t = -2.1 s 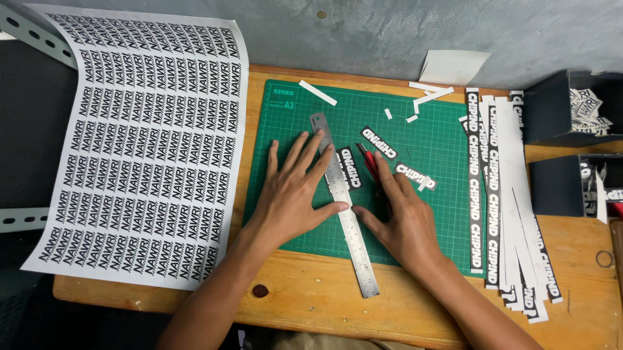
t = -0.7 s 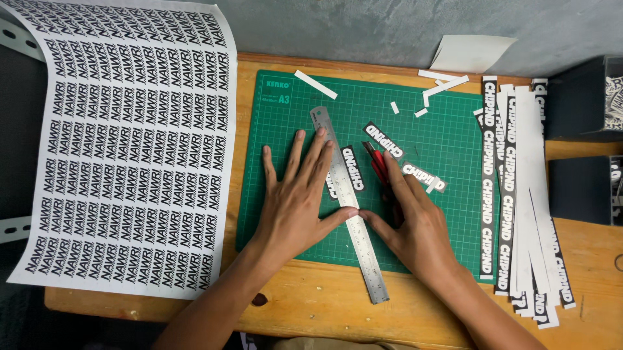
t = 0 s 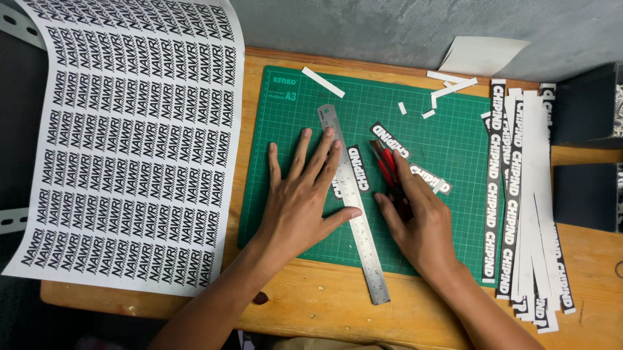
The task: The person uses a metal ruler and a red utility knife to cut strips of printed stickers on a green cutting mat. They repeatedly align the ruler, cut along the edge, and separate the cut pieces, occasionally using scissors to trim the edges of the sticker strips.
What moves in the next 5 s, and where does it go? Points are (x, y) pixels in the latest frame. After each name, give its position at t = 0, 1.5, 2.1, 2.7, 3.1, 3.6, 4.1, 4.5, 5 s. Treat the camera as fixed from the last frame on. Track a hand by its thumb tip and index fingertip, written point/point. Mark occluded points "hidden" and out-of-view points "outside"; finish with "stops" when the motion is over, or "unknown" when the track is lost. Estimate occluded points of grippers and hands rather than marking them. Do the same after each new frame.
left hand: (363, 213)/(339, 143) (364, 213)/(338, 144) (364, 215)/(338, 145) (364, 214)/(338, 145) (364, 215)/(338, 145) (364, 214)/(338, 145) (363, 214)/(338, 146) (363, 213)/(344, 169) (361, 220)/(342, 172)
right hand: (379, 198)/(397, 154) (370, 205)/(395, 154) (368, 209)/(393, 154) (370, 211)/(393, 154) (370, 211)/(394, 154) (370, 211)/(394, 154) (370, 212)/(393, 153) (381, 201)/(400, 152) (380, 198)/(392, 154)

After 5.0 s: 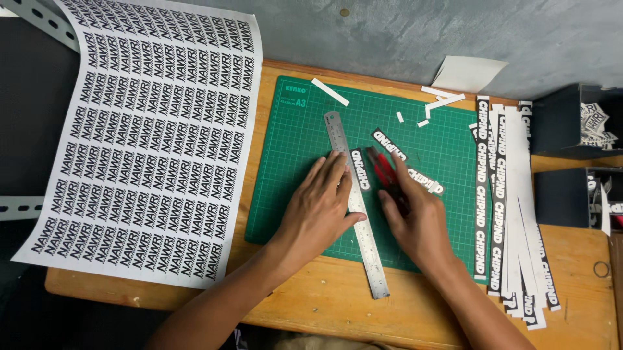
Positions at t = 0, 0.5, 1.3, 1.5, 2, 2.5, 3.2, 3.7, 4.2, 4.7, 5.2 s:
metal ruler: (356, 204) (356, 204) (356, 204) (355, 208) (351, 211) (351, 210) (351, 211) (351, 211) (348, 223) stops
red utility knife: (386, 177) (364, 178) (394, 220) (404, 208) (386, 194) (379, 200) (377, 193) (385, 189) (379, 186) stops
black and white CHIPIND sticker: (360, 169) (360, 169) (360, 169) (360, 169) (360, 169) (360, 170) (366, 167) (370, 161) (375, 160) stops
left hand: (365, 218)/(348, 172) (354, 216)/(351, 185) (363, 219)/(351, 178) (362, 221)/(350, 150) (360, 225)/(341, 156) (362, 220)/(345, 155) (361, 221)/(344, 157) (367, 223)/(340, 148) (355, 243)/(340, 157) (359, 233)/(336, 152) (359, 233)/(336, 153)
right hand: (383, 197)/(394, 156) (366, 195)/(363, 156) (394, 242)/(390, 202) (405, 228)/(396, 192) (386, 212)/(383, 181) (384, 219)/(380, 182) (388, 217)/(381, 179) (389, 209)/(389, 171) (377, 203)/(383, 170) stops

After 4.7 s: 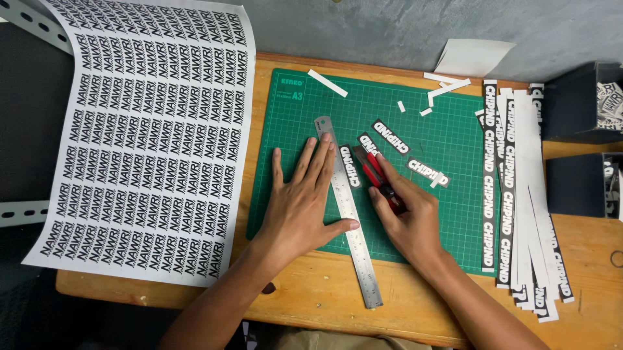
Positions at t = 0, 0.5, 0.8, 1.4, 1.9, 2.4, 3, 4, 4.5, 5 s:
right hand: (374, 193)/(381, 161) (374, 193)/(380, 160) (374, 193)/(380, 160) (374, 193)/(380, 160) (381, 188)/(391, 155) (377, 189)/(386, 156) (376, 188)/(385, 155) (376, 190)/(384, 159) (361, 207)/(379, 157) (360, 207)/(380, 155)

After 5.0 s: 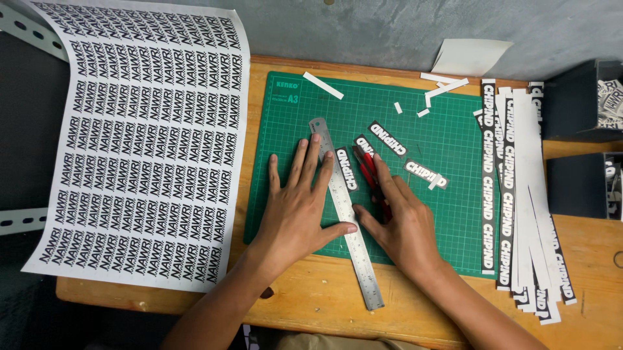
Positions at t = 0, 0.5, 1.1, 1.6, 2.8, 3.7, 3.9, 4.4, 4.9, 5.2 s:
metal ruler: (346, 214) (346, 214) (346, 214) (346, 214) (345, 214) (345, 217) (345, 217) (345, 217) (335, 220) (331, 220)
red utility knife: (372, 177) (371, 177) (371, 177) (371, 177) (391, 168) (346, 176) (341, 176) (374, 233) (379, 184) (379, 193)
left hand: (358, 232)/(331, 155) (358, 233)/(331, 156) (358, 232)/(331, 156) (358, 233)/(331, 157) (356, 234)/(331, 164) (345, 231)/(332, 175) (346, 228)/(332, 178) (356, 228)/(332, 168) (342, 235)/(312, 177) (352, 214)/(319, 150)
right hand: (357, 210)/(376, 157) (357, 210)/(376, 157) (358, 211)/(375, 157) (357, 212)/(376, 157) (384, 187)/(393, 153) (352, 198)/(346, 158) (354, 201)/(340, 157) (381, 254)/(369, 210) (379, 202)/(378, 165) (379, 211)/(378, 179)

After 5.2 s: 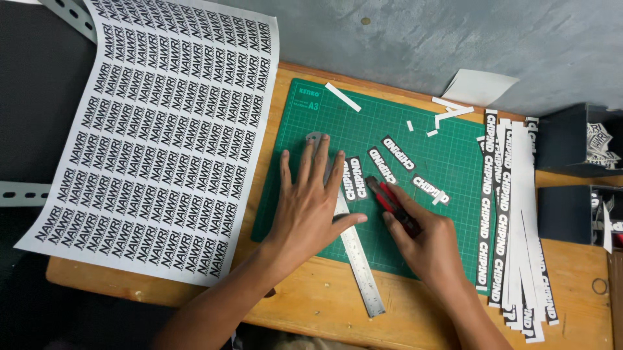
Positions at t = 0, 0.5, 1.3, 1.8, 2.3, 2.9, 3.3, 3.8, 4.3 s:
red utility knife: (390, 204) (392, 209) (390, 207) (394, 211) (445, 191) (411, 205) (412, 209) (469, 237) outside
black and white CHIPIND sticker: (358, 178) (354, 181) (350, 180) (357, 187) (380, 184) (374, 185) (373, 183) (426, 196) outside
black and white CHIPIND sticker: (348, 180) (348, 180) (348, 180) (349, 185) (365, 186) (363, 187) (360, 185) (404, 195) outside
left hand: (366, 221)/(341, 157) (357, 206)/(344, 155) (355, 209)/(344, 160) (353, 185)/(362, 154) (363, 187)/(372, 171) (364, 189)/(363, 147) (366, 190)/(358, 144) (417, 202)/(411, 140) outside
right hand: (389, 222)/(391, 191) (389, 222)/(382, 192) (388, 226)/(382, 195) (396, 226)/(392, 197) (446, 207)/(446, 185) (410, 221)/(406, 195) (407, 222)/(404, 196) (460, 250)/(460, 216) outside

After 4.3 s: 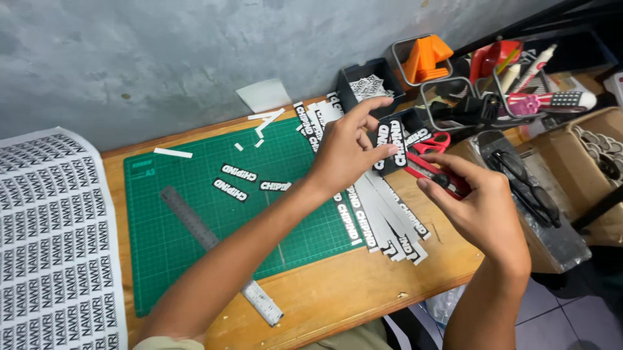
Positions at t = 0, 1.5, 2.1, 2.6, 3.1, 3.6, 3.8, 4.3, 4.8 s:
red utility knife: (434, 175) (316, 195) (312, 193) (308, 201) (345, 191) (449, 168) (458, 161) (313, 183) (258, 179)
black and white CHIPIND sticker: (277, 186) (272, 194) (270, 196) (271, 194) (296, 174) (400, 139) (394, 134) hidden hidden
small white paper scrap: hidden (284, 197) (277, 224) stops
left hand: (395, 151)/(391, 102) (279, 218)/(280, 198) (277, 222)/(270, 205) (275, 224)/(275, 208) (304, 222)/(305, 186) (404, 183)/(420, 143) (393, 176)/(405, 140) (277, 213)/(271, 188) (234, 216)/(221, 194)
right hand: (422, 182)/(423, 161) (318, 204)/(312, 186) (316, 202)/(310, 186) (312, 210)/(304, 193) (342, 204)/(337, 181) (438, 174)/(441, 157) (452, 169)/(459, 153) (318, 188)/(310, 172) (261, 183)/(252, 172)

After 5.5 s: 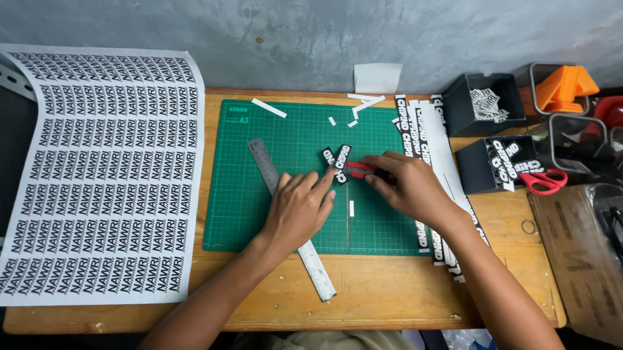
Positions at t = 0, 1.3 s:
red utility knife: (368, 172) (561, 192)
black and white CHIPIND sticker: (342, 158) (515, 150)
black and white CHIPIND sticker: (334, 165) (503, 159)
left hand: (333, 194)/(335, 171) (488, 191)/(524, 160)
right hand: (369, 178)/(361, 161) (559, 198)/(566, 180)

